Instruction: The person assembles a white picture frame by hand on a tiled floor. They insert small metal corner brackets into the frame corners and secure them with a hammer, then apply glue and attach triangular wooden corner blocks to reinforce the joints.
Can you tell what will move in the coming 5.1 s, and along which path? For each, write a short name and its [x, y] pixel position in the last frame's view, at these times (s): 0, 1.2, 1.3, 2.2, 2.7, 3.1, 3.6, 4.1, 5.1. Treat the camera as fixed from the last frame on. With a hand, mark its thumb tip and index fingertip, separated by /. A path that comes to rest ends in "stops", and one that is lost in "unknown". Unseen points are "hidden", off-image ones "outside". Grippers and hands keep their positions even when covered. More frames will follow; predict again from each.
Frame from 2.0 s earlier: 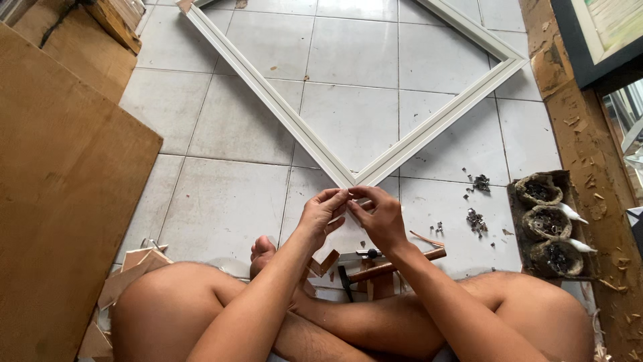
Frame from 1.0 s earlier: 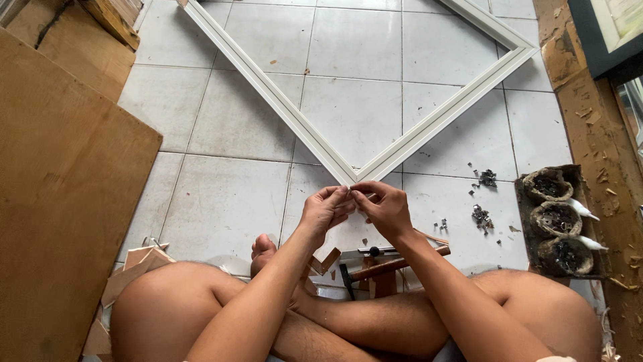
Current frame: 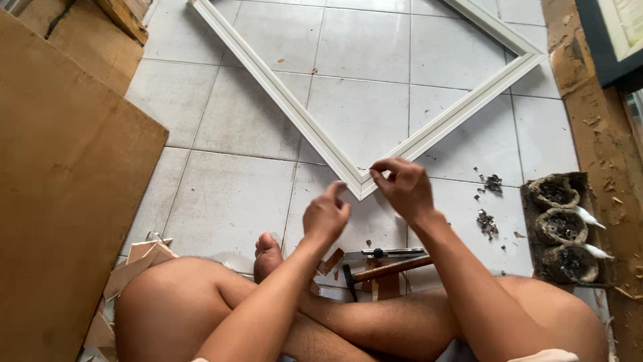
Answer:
small hammer with wooden handle: [390, 268] [390, 268] [390, 268] [390, 268] [397, 272] [399, 209] [381, 211] [382, 213] [389, 196]
small white glue bottle: hidden hidden [401, 213] [437, 187] stops
small metal corner bracket: [371, 171] [361, 194] [361, 194] [361, 194] [361, 194] [361, 194] [361, 194] hidden hidden
left hand: [351, 207]/[350, 190] [346, 219]/[353, 193] [347, 219]/[353, 193] [337, 215]/[338, 193] [332, 214]/[331, 191] [332, 218]/[351, 189] stops
right hand: [372, 172]/[372, 169] [368, 185]/[365, 182] [375, 168]/[373, 168] [439, 201]/[452, 184] [378, 281]/[374, 271] [393, 212]/[391, 185] [374, 213]/[372, 186] [376, 218]/[371, 188] [386, 206]/[388, 185]

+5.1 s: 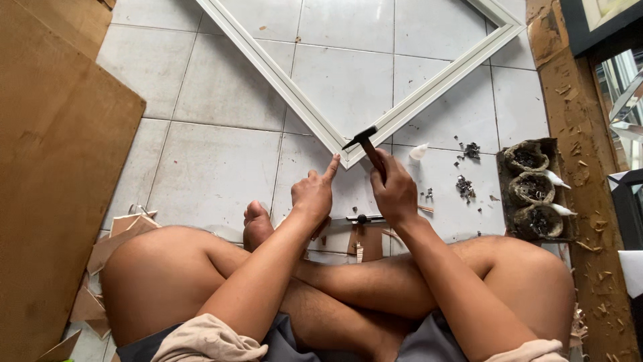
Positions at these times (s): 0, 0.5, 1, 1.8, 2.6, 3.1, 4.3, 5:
small hammer with wooden handle: [375, 159] [373, 167] [367, 173] [381, 207] stops
left hand: [320, 188]/[337, 157] [321, 190]/[337, 158] [321, 189]/[337, 158] [342, 164]/[339, 143] [338, 176]/[340, 159] [345, 158]/[342, 152] [332, 173]/[339, 154] [332, 173]/[339, 154]
right hand: [372, 170]/[374, 149] [371, 173]/[360, 143] [363, 180]/[361, 151] [345, 163]/[346, 155] [351, 163]/[350, 157] [346, 159]/[349, 153] [350, 164]/[350, 157] [348, 163]/[350, 156]

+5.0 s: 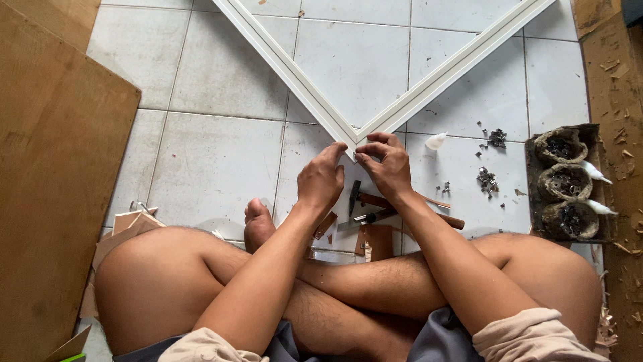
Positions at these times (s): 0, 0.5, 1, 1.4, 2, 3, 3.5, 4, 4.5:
small hammer with wooden handle: [392, 205] [392, 205] [397, 183] [387, 155] [374, 169] [373, 172] [412, 200] stops
L-shaped wooden block: [325, 225] [325, 225] [325, 225] [325, 225] [325, 225] [325, 225] [325, 225] [382, 157] [378, 164]
left hand: [339, 168]/[346, 147] [337, 167]/[346, 149] [330, 179]/[345, 150] [330, 181]/[345, 147] [328, 184]/[343, 151] [324, 182]/[340, 151] [328, 136]/[322, 138] [320, 123]/[324, 134] [312, 126]/[324, 133]
right hand: [356, 156]/[358, 147] [370, 147]/[376, 146] [381, 164]/[385, 165] [379, 161]/[376, 132] [371, 171]/[363, 146] [368, 172]/[361, 152] [343, 211]/[332, 193] [393, 156]/[375, 146] [400, 170]/[387, 165]

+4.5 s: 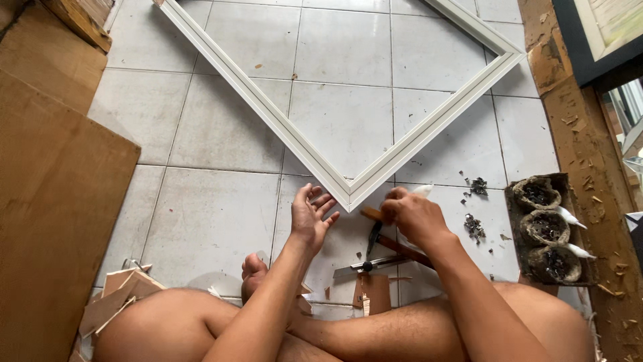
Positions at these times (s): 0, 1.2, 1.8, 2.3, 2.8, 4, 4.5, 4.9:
L-shaped wooden block: [374, 214] [346, 172] hidden hidden hidden hidden hidden hidden
left hand: [311, 182]/[321, 187] [294, 179]/[312, 192] [295, 177]/[313, 191] [314, 176]/[316, 188] [357, 240]/[355, 199] [355, 243]/[357, 202] [356, 251]/[355, 202] [356, 250]/[356, 202]
right hand: [396, 221]/[383, 216] [363, 169]/[350, 175] [360, 173]/[350, 182] [363, 168]/[348, 166] [490, 210]/[487, 203] [443, 234]/[443, 232] [364, 181]/[361, 174] [361, 188]/[359, 185]

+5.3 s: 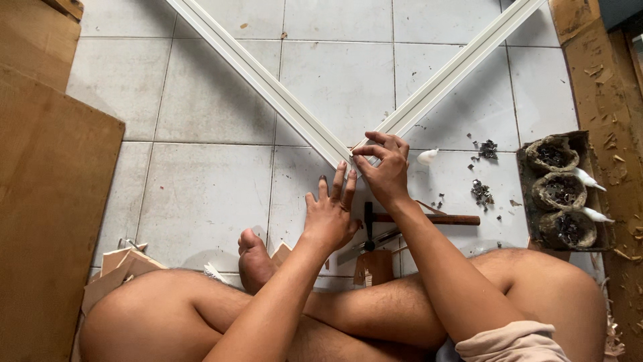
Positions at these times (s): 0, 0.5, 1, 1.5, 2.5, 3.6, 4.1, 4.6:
small hammer with wooden handle: [410, 218] [410, 218] [410, 218] [410, 218] [410, 218] [410, 218] [417, 215] [386, 179]
small metal corner bracket: [353, 153] [351, 154] [359, 141] [362, 141] [359, 141] [351, 155] [351, 160] [351, 160]
left hand: [356, 224]/[353, 173] [356, 225]/[352, 172] [357, 224]/[353, 172] [356, 224]/[352, 172] [356, 224]/[353, 172] [354, 223]/[352, 172] [356, 218]/[352, 171] [345, 215]/[352, 175]
right hand: [355, 158]/[354, 154] [353, 162]/[349, 148] [365, 137]/[361, 133] [366, 143]/[366, 127] [361, 146]/[359, 139] [352, 156]/[355, 136] [398, 222]/[401, 217] [388, 198]/[382, 164]

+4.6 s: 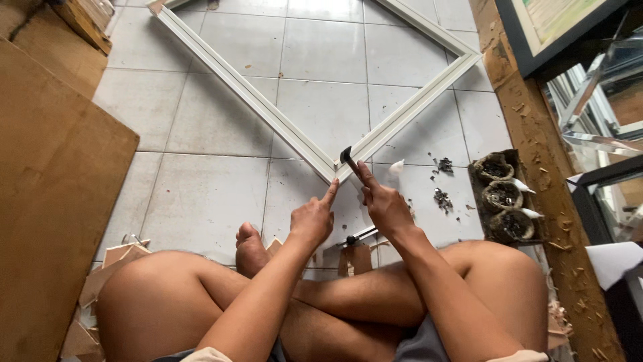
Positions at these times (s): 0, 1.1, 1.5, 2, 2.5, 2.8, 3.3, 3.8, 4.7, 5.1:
small hammer with wooden handle: [364, 178] [356, 181] [356, 170] [354, 176] [377, 198] [368, 233] stops
small metal corner bracket: hidden hidden hidden hidden hidden hidden hidden hidden [385, 189] [368, 181]
left hand: [331, 214]/[337, 179] [332, 213]/[335, 181] [334, 215]/[336, 181] [334, 216]/[336, 182] [334, 209]/[336, 187] [331, 195]/[334, 186] [329, 188]/[314, 189] [326, 178]/[315, 183] [322, 177]/[312, 183] [325, 187]/[312, 178]
right hand: [366, 190]/[360, 163] [352, 187]/[347, 164] [354, 184]/[350, 151] [353, 184]/[350, 158] [380, 211]/[379, 202] [369, 216]/[371, 218] [410, 201]/[408, 201] [407, 199]/[405, 197] [386, 190]/[392, 189] [368, 182]/[372, 179]

